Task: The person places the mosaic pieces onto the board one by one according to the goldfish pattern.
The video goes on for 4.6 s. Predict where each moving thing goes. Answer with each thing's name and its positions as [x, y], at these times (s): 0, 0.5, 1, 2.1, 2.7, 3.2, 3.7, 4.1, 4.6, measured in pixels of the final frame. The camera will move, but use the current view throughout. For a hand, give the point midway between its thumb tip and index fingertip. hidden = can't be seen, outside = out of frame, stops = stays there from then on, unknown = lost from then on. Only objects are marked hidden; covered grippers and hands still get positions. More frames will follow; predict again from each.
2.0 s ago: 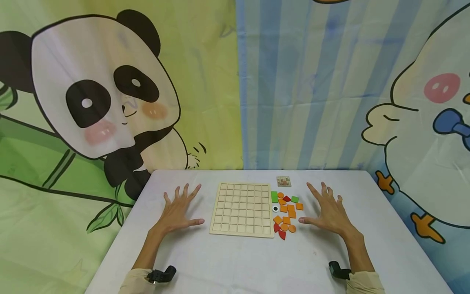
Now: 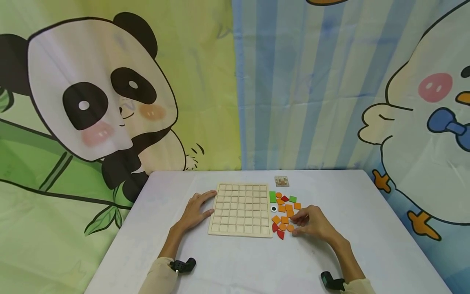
orange round mosaic piece: [290, 229] [290, 229] [291, 229] [284, 220] [277, 219] [272, 218] [267, 218] [263, 216] [259, 215]
right hand: [290, 227] [288, 230] [288, 231] [282, 224] [275, 221] [270, 221] [264, 221] [261, 218] [257, 218]

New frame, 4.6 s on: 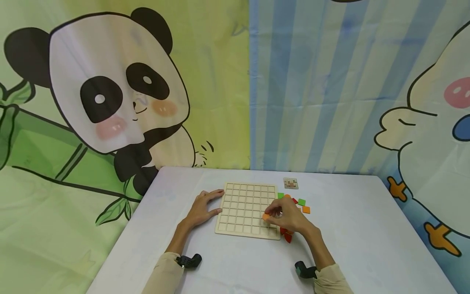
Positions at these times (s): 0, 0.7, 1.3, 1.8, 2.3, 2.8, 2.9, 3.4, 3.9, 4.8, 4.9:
orange round mosaic piece: [266, 216] [258, 215] [253, 215] [249, 214] [246, 213] [241, 213] [241, 212] [236, 211] [232, 212] [226, 211] [225, 211]
right hand: [264, 219] [255, 218] [250, 217] [246, 216] [243, 214] [238, 214] [238, 213] [233, 212] [229, 213] [222, 213] [222, 213]

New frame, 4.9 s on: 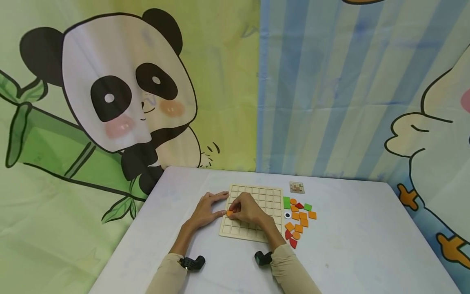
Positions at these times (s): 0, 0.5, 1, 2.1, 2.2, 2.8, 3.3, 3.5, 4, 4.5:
right hand: [226, 215] [226, 214] [226, 214] [236, 212] [237, 211] [248, 211] [258, 208] [262, 208] [272, 205] [282, 203]

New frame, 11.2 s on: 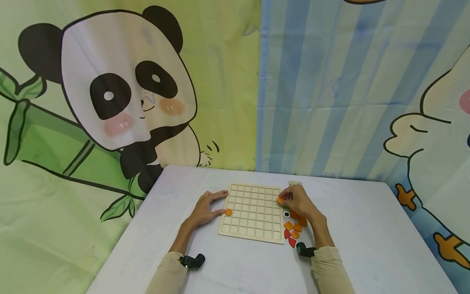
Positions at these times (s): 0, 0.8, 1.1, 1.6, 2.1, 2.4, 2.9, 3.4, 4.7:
orange round mosaic piece: [281, 200] [275, 201] [271, 201] [265, 202] [260, 203] [257, 203] [252, 202] [246, 203] [236, 199]
right hand: [278, 202] [272, 202] [269, 202] [263, 203] [257, 204] [254, 204] [249, 204] [243, 204] [232, 200]

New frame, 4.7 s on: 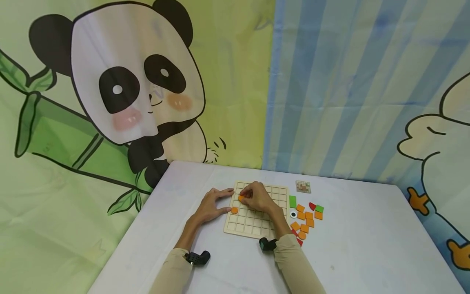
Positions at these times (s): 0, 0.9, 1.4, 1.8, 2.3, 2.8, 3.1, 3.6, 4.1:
right hand: [238, 198] [236, 197] [236, 197] [235, 197] [236, 196] [244, 195] [250, 193] [266, 195] [278, 199]

